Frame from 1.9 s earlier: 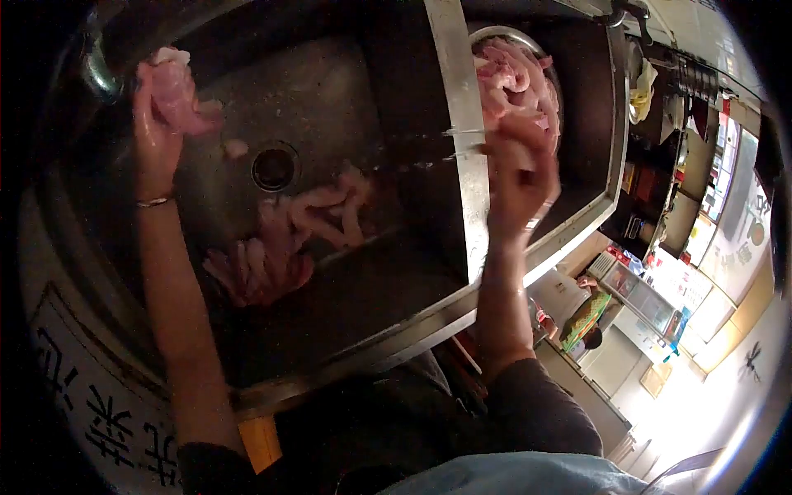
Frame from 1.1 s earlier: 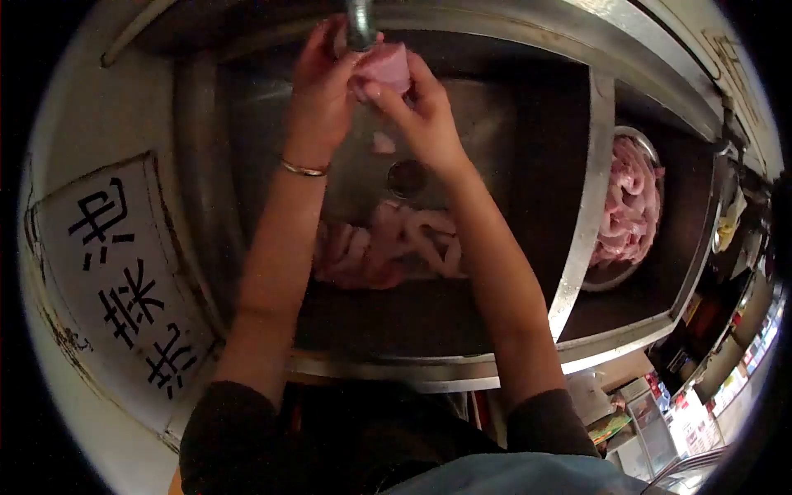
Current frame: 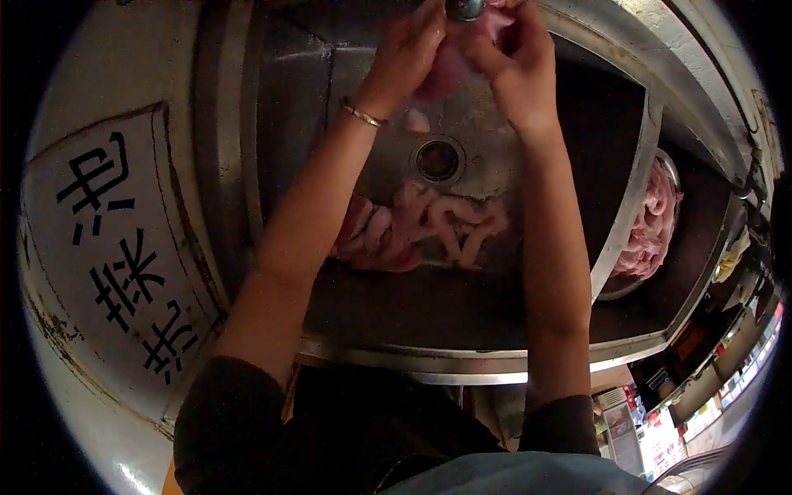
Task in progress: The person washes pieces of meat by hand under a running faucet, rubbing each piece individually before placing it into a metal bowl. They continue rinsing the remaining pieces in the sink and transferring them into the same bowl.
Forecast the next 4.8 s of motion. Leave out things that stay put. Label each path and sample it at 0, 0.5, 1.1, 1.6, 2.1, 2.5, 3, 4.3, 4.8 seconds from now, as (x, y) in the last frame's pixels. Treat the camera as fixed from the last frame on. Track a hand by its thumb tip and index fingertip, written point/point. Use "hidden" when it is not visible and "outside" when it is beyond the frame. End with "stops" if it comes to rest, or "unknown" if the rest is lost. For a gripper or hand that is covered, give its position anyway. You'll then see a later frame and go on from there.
long pink meat strip: (458, 52) (462, 55) (505, 33) (423, 71) (428, 83) (486, 39) (656, 158) hidden hidden
left hand: (433, 35)/(427, 31) (444, 23)/(445, 26) (420, 47)/(426, 59) (432, 56)/(442, 54) (429, 52)/(428, 38) (470, 51)/(455, 34) (434, 134)/(432, 125) (381, 31)/(410, 29) unknown
right hand: (471, 27)/outside (475, 8)/outside (545, 4)/outside (445, 77)/(458, 47) (433, 21)/(439, 19) outside (714, 193)/(702, 178) (433, 45)/(432, 31) unknown

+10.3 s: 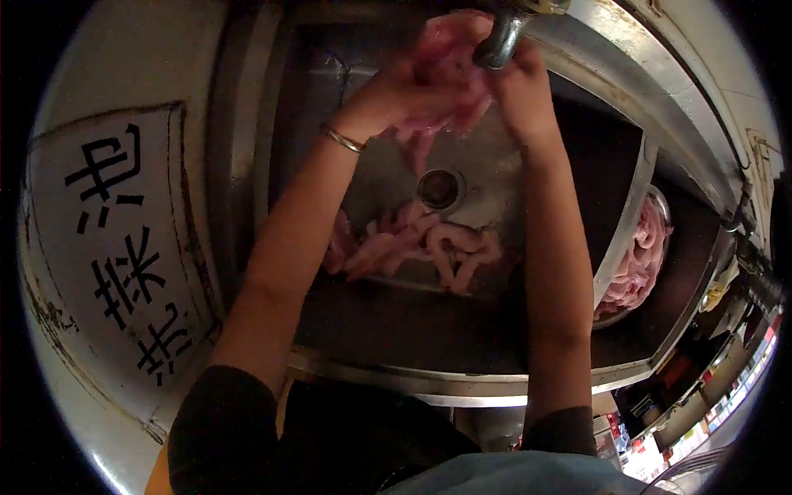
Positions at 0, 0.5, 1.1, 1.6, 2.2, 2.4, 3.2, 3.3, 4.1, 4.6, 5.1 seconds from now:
broad pink meat slab: (453, 68) (503, 82) (510, 96) (521, 105) (479, 100) (479, 109) (476, 112) (471, 110) (439, 96) (436, 110) (445, 104)
left hand: (460, 89)/(469, 74) (458, 99)/(455, 93) (467, 68)/(474, 60) (483, 68)/(490, 66) (468, 54)/(471, 43) (472, 59)/(472, 64) (469, 63)/(473, 70) (459, 63)/(466, 68) (415, 72)/(435, 65) (395, 111)/(417, 114) (406, 71)/(437, 66)
right hand: (486, 38)/(472, 26) (566, 40)/(533, 29) (587, 64)/(558, 55) (592, 78)/(565, 67) (504, 75)/(496, 65) (503, 82)/(489, 75) (512, 98)/(495, 86) (511, 90)/(497, 75) (484, 96)/(484, 84) (459, 59)/(448, 50) (478, 72)/(470, 68)

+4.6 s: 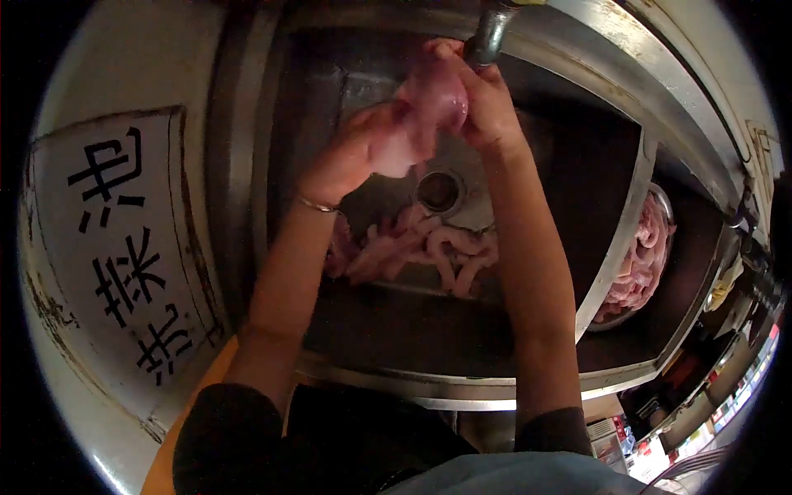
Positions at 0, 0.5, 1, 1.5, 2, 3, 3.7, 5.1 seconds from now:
broad pink meat slab: (427, 109) (437, 102) (474, 107) (502, 123) (443, 85) (440, 90) (471, 100) (637, 258)
fat-edged meat piece: hidden hidden (427, 130) (427, 130) (427, 130) (404, 108) (416, 115) (408, 138)
left hand: (385, 111)/(409, 114) (396, 72)/(428, 65) (454, 65)/(477, 67) (435, 74)/(434, 71) (413, 44)/(438, 47) (414, 107)/(416, 93) (420, 77)/(440, 70) (399, 91)/(414, 89)
right hand: (449, 58)/(439, 50) (469, 70)/(461, 67) (481, 84)/(470, 79) (525, 102)/(521, 89) (423, 48)/(445, 43) (445, 55)/(435, 47) (532, 72)/(506, 62) (417, 68)/(406, 58)

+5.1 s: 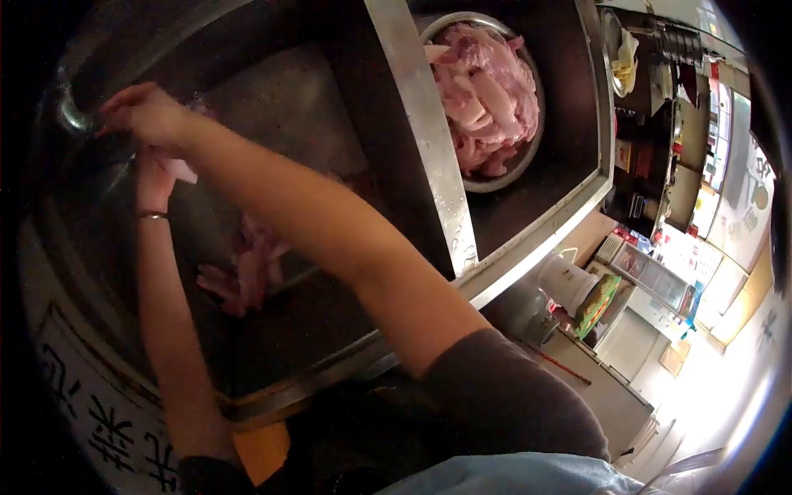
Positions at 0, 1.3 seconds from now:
fat-edged meat piece: (177, 155) (128, 142)
left hand: (150, 128)/(164, 114) (107, 120)/(126, 121)
right hand: (112, 118)/(109, 116) (123, 119)/(133, 102)

